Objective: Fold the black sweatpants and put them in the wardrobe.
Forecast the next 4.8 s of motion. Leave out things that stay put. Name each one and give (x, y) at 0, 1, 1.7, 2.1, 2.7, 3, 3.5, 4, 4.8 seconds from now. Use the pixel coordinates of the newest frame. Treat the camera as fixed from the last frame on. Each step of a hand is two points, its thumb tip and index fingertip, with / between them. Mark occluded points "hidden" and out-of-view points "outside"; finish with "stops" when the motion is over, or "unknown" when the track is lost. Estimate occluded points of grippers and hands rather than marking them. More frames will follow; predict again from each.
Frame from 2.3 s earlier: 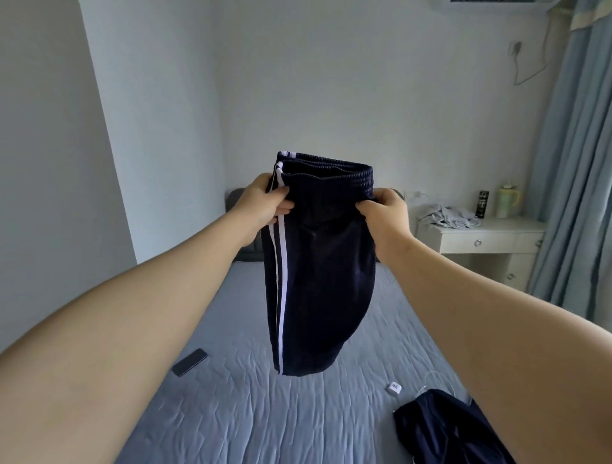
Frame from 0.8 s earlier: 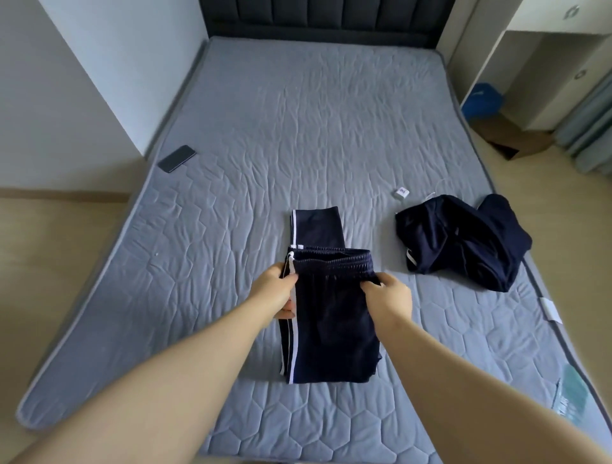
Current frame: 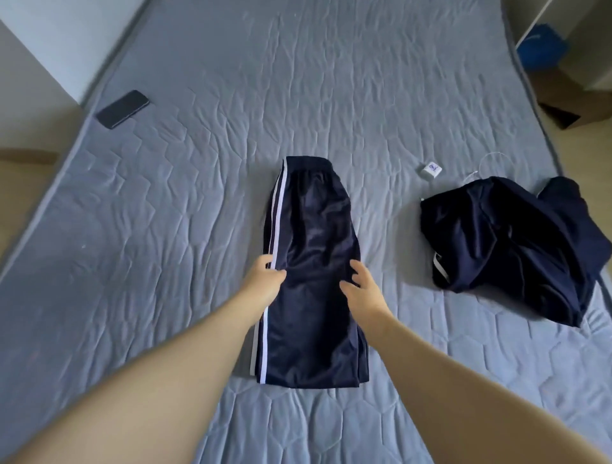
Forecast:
black sweatpants with white side stripes: (312, 273) (311, 274) (311, 278) (310, 280) outside hidden hidden hidden (290, 325)
left hand: (280, 270)/(271, 252) (269, 361)/(263, 375) (270, 368)/(266, 370) (254, 329)/(250, 345) (51, 252)/(37, 306) unknown
right hand: (341, 279)/(350, 255) (344, 365)/(346, 373) (341, 366)/(344, 376) (356, 332)/(355, 349) (485, 239)/(485, 290) unknown

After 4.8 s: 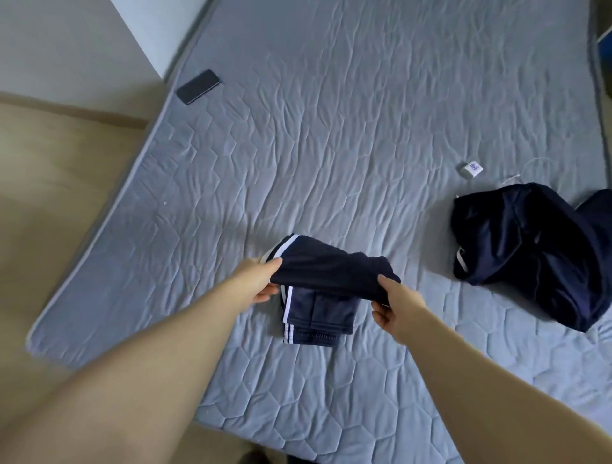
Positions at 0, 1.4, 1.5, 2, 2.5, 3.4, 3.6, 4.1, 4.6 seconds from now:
black sweatpants with white side stripes: (327, 282) (324, 298) (321, 302) (298, 313) (54, 248) hidden hidden hidden hidden
left hand: (279, 256)/(275, 267) (296, 290)/(291, 295) (298, 289)/(297, 296) (256, 270)/(264, 289) outside unknown
right hand: (375, 278)/(379, 286) (341, 301)/(345, 305) (339, 302)/(342, 307) (329, 280)/(333, 291) (79, 152)/(132, 177) unknown

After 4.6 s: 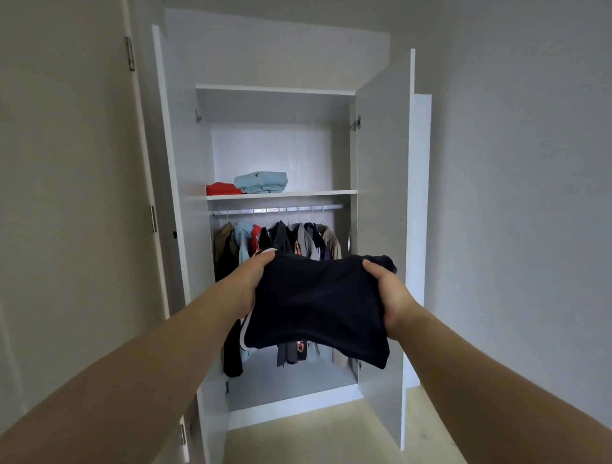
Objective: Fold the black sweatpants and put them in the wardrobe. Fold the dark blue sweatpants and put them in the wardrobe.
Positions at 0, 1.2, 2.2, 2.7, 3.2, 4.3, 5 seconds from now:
black sweatpants with white side stripes: (318, 303) (306, 203) (310, 187) (308, 189) (306, 188) (303, 185) hidden
left hand: (280, 253)/(286, 269) (289, 184)/(293, 188) unknown
right hand: (357, 260)/(352, 272) (318, 189)/(315, 193) (319, 181)/(317, 183) (316, 182)/(318, 184) (308, 184)/(311, 187) (313, 188)/(314, 186) (377, 232)/(378, 229)

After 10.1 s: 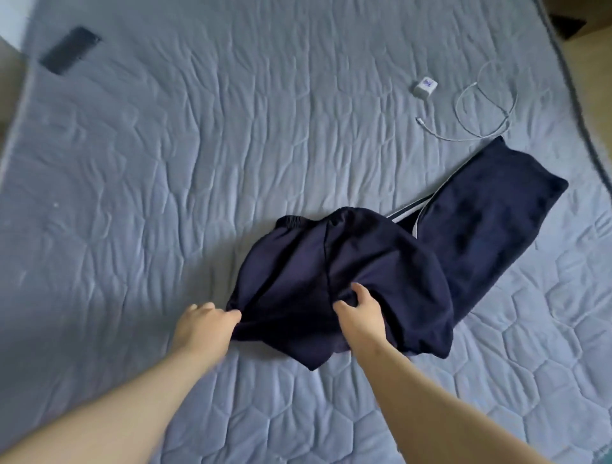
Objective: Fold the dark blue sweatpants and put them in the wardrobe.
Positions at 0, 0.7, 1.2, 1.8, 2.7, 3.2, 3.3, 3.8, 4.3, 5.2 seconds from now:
dark blue sweatpants with white side stripes: (382, 273) (364, 294) (363, 302) (278, 269) hidden hidden hidden hidden hidden hidden
left hand: (217, 322)/(234, 317) (259, 230)/(248, 235) (282, 283)/(275, 272) (100, 192)/(92, 183) unknown
right hand: (339, 302)/(351, 278) (346, 224)/(346, 215) (322, 277)/(315, 271) (242, 185)/(252, 176) unknown

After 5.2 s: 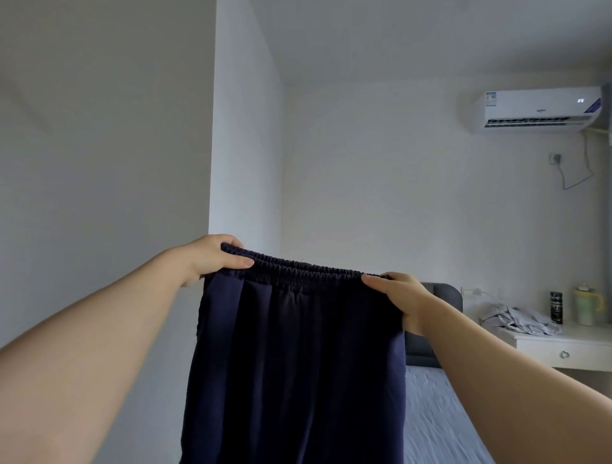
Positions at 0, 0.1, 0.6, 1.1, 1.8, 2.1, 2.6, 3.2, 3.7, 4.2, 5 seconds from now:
dark blue sweatpants with white side stripes: (298, 368) (306, 371) (322, 394) (327, 399) (332, 380) (339, 399) (364, 353) outside outside outside outside
left hand: (251, 266)/(245, 258) (249, 272)/(244, 264) (301, 296)/(293, 298) (328, 312)/(319, 292) (294, 293)/(304, 284) (299, 325)/(298, 318) (329, 254)/(332, 238) (340, 401)/(337, 394) outside outside outside
right hand: (358, 280)/(361, 289) (362, 278)/(358, 289) (330, 300)/(341, 299) (345, 268)/(321, 287) (341, 311)/(339, 307) (353, 342)/(353, 335) (387, 265)/(382, 262) (413, 437)/(413, 423) outside outside outside

